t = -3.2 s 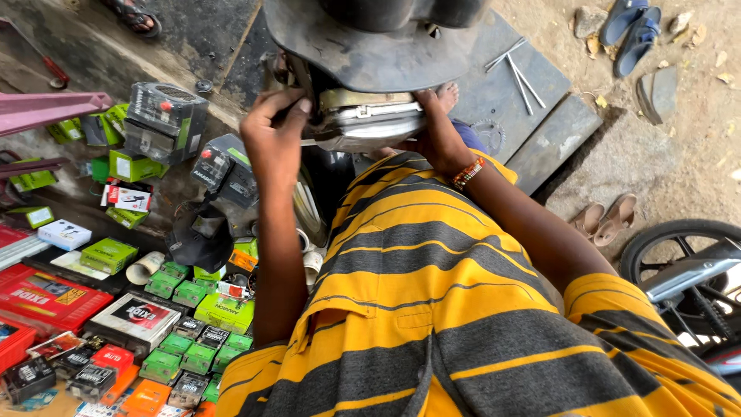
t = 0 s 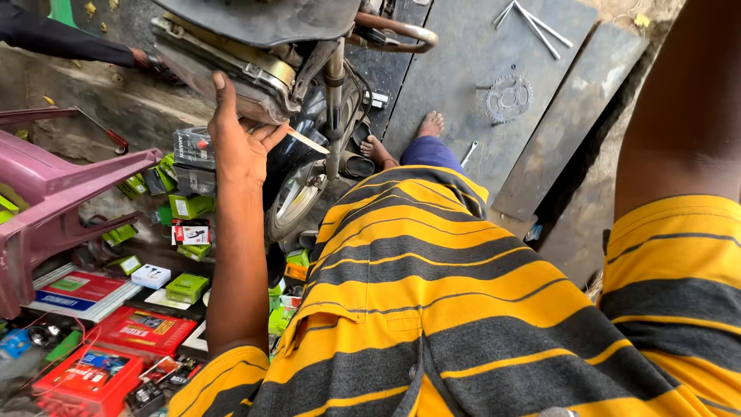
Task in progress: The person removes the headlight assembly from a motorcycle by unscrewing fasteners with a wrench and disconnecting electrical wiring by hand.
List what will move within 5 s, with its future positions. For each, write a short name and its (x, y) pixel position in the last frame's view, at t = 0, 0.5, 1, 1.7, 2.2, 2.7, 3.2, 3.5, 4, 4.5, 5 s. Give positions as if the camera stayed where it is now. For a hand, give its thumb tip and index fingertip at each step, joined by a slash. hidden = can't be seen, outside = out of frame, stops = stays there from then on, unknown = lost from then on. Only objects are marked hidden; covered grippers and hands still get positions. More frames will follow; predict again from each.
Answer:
motorcycle headlight assembly: (226, 75) (227, 79) (238, 79) (246, 83) (244, 78) (240, 75) (236, 71) (233, 68) (230, 68) (226, 67) (224, 68)
small metal bolt: hidden hidden hidden (317, 90) (307, 86) (304, 89) (308, 78) (308, 77) (303, 90) stops
left hand: (216, 83)/(240, 86) (238, 80)/(250, 83) (239, 73)/(249, 73) (233, 67)/(248, 64) (233, 71)/(245, 66) (233, 71)/(249, 68) (232, 70)/(256, 65) (233, 70)/(253, 62) (233, 71)/(256, 69) stops

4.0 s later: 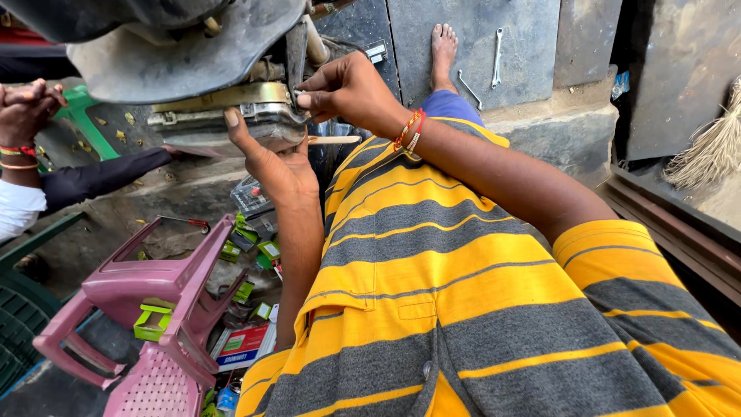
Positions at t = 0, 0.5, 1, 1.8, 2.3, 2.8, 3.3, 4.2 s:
right hand: (301, 99)/(300, 95) (295, 92)/(314, 91) (298, 102)/(299, 90) (309, 92)/(306, 91) (297, 87)/(312, 90) (300, 93)/(316, 84) (299, 88)/(308, 96) (297, 82)/(305, 81)

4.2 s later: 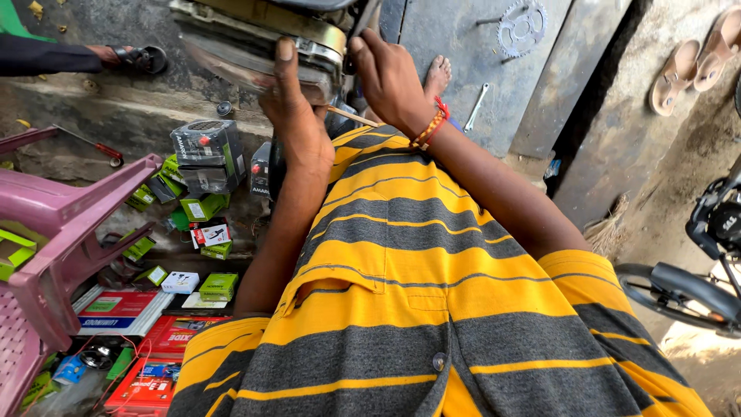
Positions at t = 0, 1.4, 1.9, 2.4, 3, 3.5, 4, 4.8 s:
motorcycle headlight assembly: (257, 49) (279, 90) (292, 136) (297, 128) (301, 130) (300, 133) (301, 131) (304, 138)
left hand: (285, 58)/(284, 54) (305, 105)/(282, 102) (319, 152)/(288, 136) (329, 150)/(293, 138) (331, 150)/(298, 138) (334, 155)/(303, 140) stops
right hand: (353, 43)/(356, 46) (356, 94)/(364, 86) (359, 138)/(362, 130) (368, 125)/(368, 122) (371, 116)/(370, 128) (372, 120)/(371, 132) (371, 129)/(373, 123) (368, 144)/(377, 126)

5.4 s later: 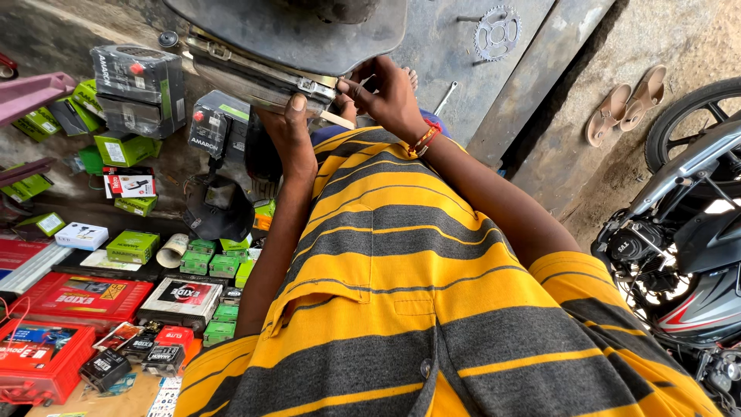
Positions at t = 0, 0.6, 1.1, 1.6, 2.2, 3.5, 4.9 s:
motorcycle headlight assembly: (261, 72) (251, 73) (267, 72) (289, 79) (277, 73) (275, 71) (281, 62)
left hand: (296, 103)/(258, 83) (284, 101)/(259, 79) (275, 109)/(276, 92) (224, 10)/(204, 15) (198, 23)/(193, 7) (197, 13)/(196, 13) (208, 8)/(215, 19)
right hand: (342, 83)/(356, 78) (335, 82)/(338, 83) (344, 81)/(345, 77) (343, 84)/(341, 81) (344, 77)/(340, 78) (349, 77)/(349, 85) (349, 82)/(345, 73)

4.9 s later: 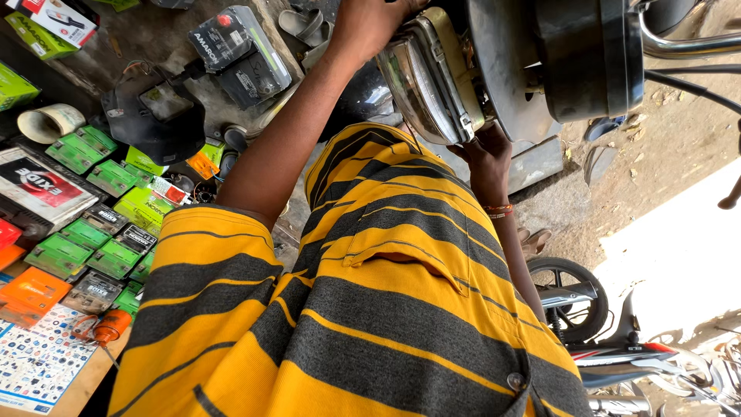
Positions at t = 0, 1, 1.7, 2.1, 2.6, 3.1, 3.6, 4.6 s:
motorcycle headlight assembly: (431, 79) (427, 75) (425, 78) (429, 89) (417, 89) (423, 89) (419, 85) (404, 59)
right hand: (466, 133)/(466, 124) (463, 134)/(462, 119) (465, 133)/(462, 125) (465, 128)/(457, 142) (458, 129)/(454, 132) (456, 135)/(461, 129) (453, 132)/(449, 138) (420, 248)/(413, 246)

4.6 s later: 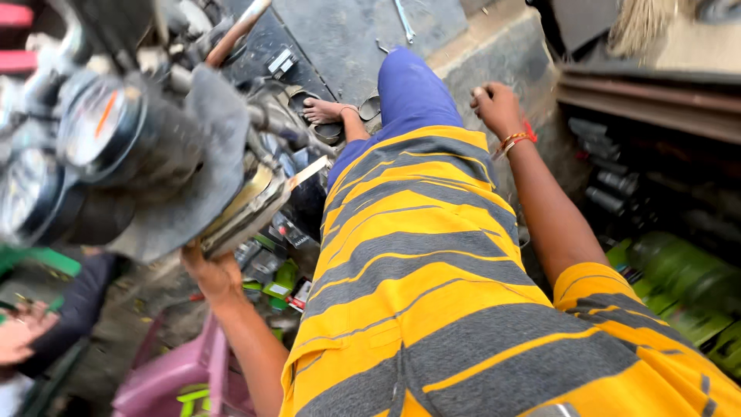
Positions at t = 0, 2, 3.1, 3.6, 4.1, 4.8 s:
motorcycle headlight assembly: (245, 214) hidden (237, 194) (234, 196) (242, 201) (248, 198)
offset ring wrench: (381, 47) (440, 30) (404, 103) (373, 117) (295, 74) (279, 65)
left hand: (193, 238)/(190, 214) (318, 82)/(317, 86) (168, 219)/(180, 208) (159, 214)/(169, 205) (165, 219)/(176, 211) (164, 219)/(179, 209)
right hand: (477, 91)/(474, 98) (444, 29)/(448, 29) (406, 134)/(409, 130) (348, 154)/(340, 148) (285, 144)/(275, 144) (265, 114)/(248, 119)

